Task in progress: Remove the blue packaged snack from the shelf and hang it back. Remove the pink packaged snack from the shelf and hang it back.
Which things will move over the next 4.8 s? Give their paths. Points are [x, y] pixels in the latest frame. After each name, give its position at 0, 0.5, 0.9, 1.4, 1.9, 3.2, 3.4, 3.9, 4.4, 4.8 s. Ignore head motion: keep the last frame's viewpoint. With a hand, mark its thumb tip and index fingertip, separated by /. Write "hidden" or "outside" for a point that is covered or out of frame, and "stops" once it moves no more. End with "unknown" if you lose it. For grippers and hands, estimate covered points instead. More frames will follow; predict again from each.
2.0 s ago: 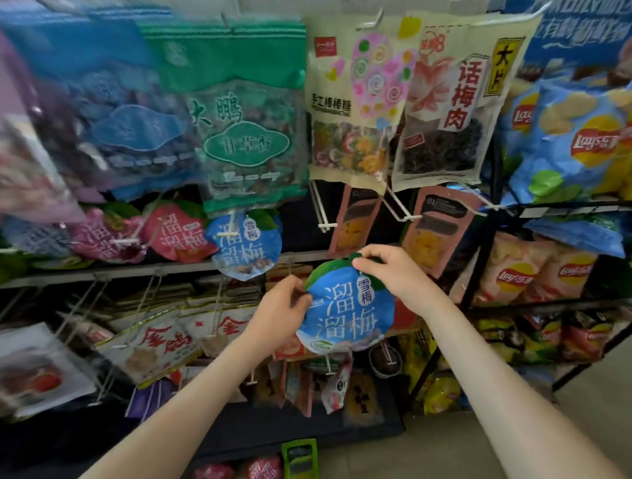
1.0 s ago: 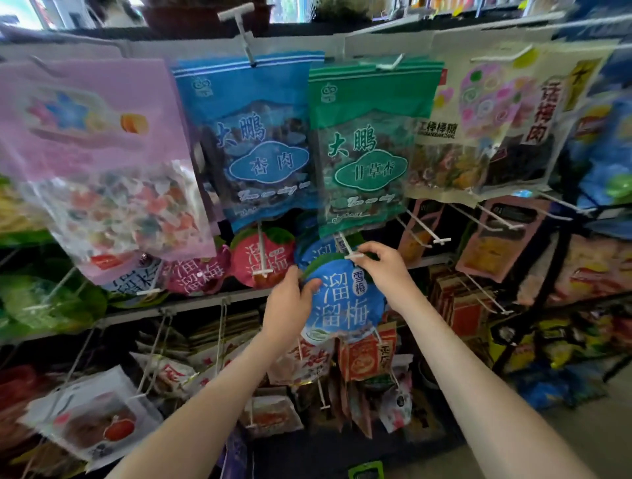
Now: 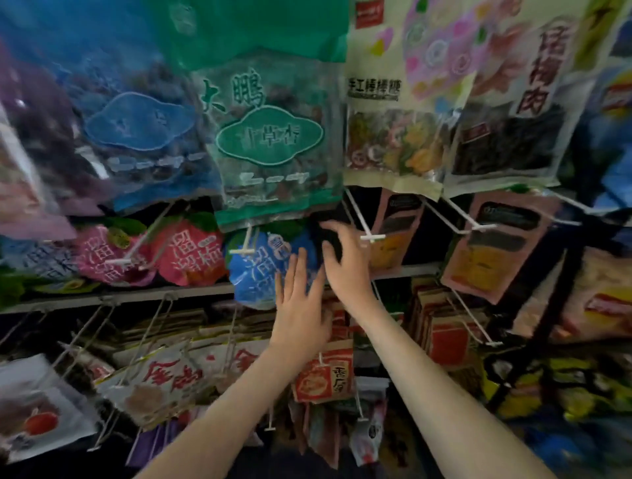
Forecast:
pink rectangular dried fruit packet: [494, 246] [496, 243] [497, 248] [545, 312] [466, 325] [413, 250] [406, 232] [409, 236] [405, 240] [405, 240]
left hand: [322, 302]/[320, 261] [504, 268]/[501, 222] [514, 268]/[513, 218] [579, 284]/[557, 223] [484, 316]/[494, 253] [412, 246]/[410, 207] [402, 236]/[390, 204] [413, 252]/[401, 212] [401, 282]/[391, 243] [267, 445]/[274, 409]
right hand: [324, 241]/[319, 228] [512, 247]/[556, 222] [539, 224]/[532, 216] outside/[626, 251] [501, 251]/[504, 245] [418, 248]/[450, 222] [401, 250]/[432, 218] [407, 257]/[429, 224] [410, 284]/[423, 253] [274, 446]/[281, 413]

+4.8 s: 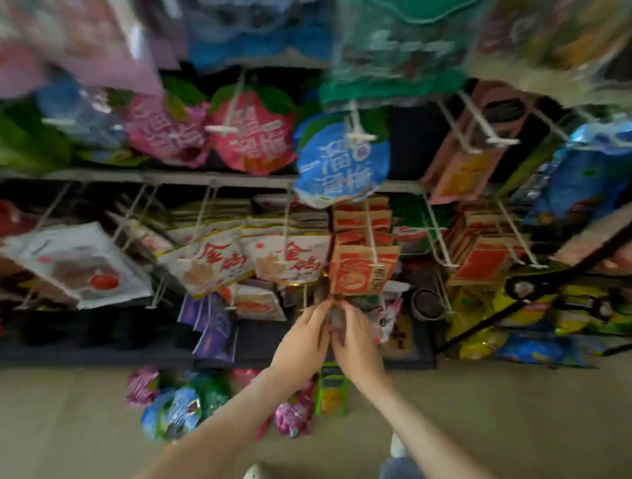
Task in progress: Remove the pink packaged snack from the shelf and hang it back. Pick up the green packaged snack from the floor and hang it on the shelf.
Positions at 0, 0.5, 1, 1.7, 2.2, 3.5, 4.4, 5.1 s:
green rectangular dried fruit packet: [332, 391] [332, 391] [331, 385] [280, 394] [355, 373] outside [615, 214] [581, 183]
left hand: [327, 323]/[332, 296] [240, 417]/[241, 387] [279, 410]/[276, 388] [259, 374]/[255, 364] [364, 326]/[353, 323] outside [592, 185]/outside [568, 166]/[603, 123]
right hand: [332, 324]/[336, 300] [297, 395]/[300, 375] [329, 373]/[346, 368] [289, 383]/[284, 372] [378, 327]/[382, 325] outside outside [557, 176]/outside

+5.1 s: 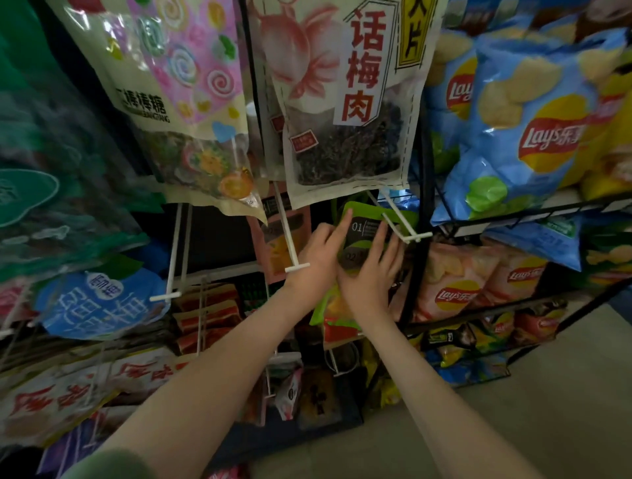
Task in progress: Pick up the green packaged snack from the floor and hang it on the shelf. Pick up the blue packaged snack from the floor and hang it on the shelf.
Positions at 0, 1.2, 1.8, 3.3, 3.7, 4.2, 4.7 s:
left hand: [332, 250]/[344, 210] [169, 419]/[164, 384] outside outside outside outside outside
right hand: [331, 258]/[383, 223] [182, 401]/[196, 355] outside outside outside outside outside

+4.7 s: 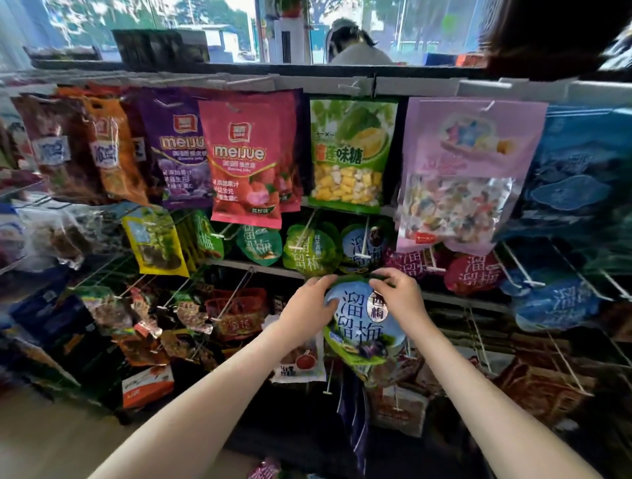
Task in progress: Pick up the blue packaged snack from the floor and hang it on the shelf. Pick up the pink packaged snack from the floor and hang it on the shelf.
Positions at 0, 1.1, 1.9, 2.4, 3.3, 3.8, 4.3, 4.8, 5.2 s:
light blue and green prune pouch: [361, 323] [349, 297] [356, 248] [364, 260] stops
round pink plum snack pouch: outside outside outside outside outside outside outside [199, 426] [191, 348]
left hand: [339, 294]/[337, 269] [337, 255]/[330, 258] [340, 279]/[348, 250] [332, 337]/[334, 313] outside outside outside [210, 392]/[197, 397] [186, 309]/[172, 322]
right hand: [370, 278]/[370, 273] [366, 256]/[366, 258] [349, 273]/[371, 233] [332, 330]/[341, 302] outside outside outside [229, 392]/[231, 384] [216, 325]/[226, 319]

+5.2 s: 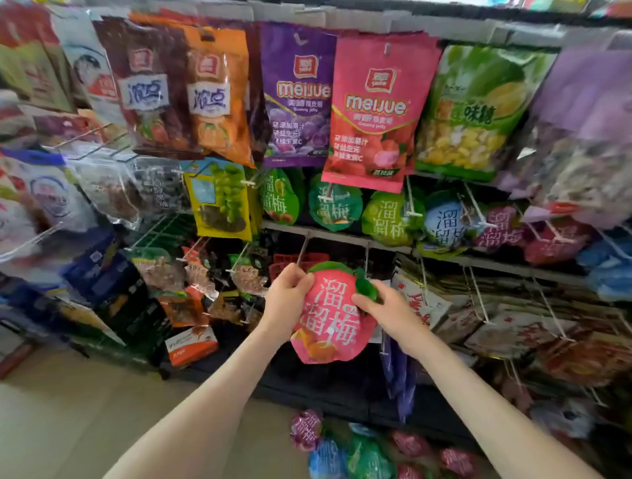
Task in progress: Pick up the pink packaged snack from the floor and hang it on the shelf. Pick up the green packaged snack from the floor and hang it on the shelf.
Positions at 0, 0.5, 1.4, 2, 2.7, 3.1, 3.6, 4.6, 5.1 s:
round pink plum snack pouch: [333, 314] [480, 335] outside outside [595, 246] [575, 243] hidden hidden hidden
round bright green plum snack pouch: outside outside outside outside outside outside outside outside [327, 445]
left hand: [311, 275]/[305, 288] [435, 286]/[431, 298] [602, 279]/[603, 287] [584, 264]/[584, 272] [562, 276]/[584, 243] [543, 278]/[562, 247] [382, 410]/[378, 387] outside [316, 422]/[313, 423]
right hand: [350, 292]/[351, 285] [491, 316]/[479, 301] outside outside [566, 270]/[591, 245] [550, 258]/[579, 235] [425, 399]/[429, 367] outside [339, 431]/[337, 422]

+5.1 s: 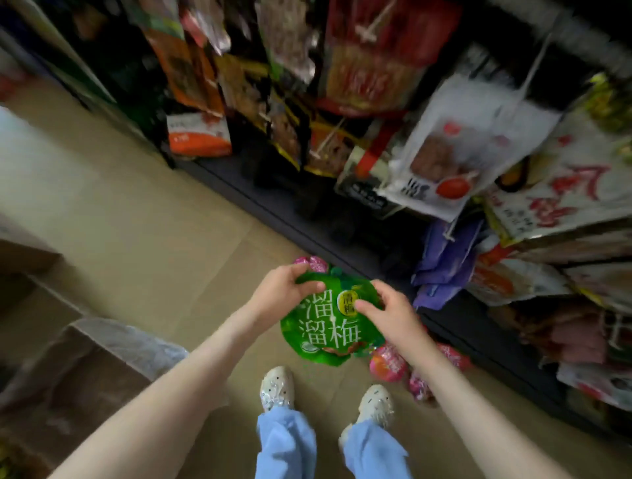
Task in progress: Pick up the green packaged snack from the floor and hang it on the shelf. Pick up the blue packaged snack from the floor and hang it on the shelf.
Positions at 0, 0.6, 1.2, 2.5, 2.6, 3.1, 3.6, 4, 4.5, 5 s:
round bright green plum snack pouch: [331, 319] hidden hidden outside outside outside stops
round blue plum snack pouch: [319, 302] [319, 302] [319, 302] [319, 302] [319, 302] [319, 302] [319, 302] [319, 304] [314, 327] [338, 288]
left hand: [325, 284]/[320, 282] outside unknown

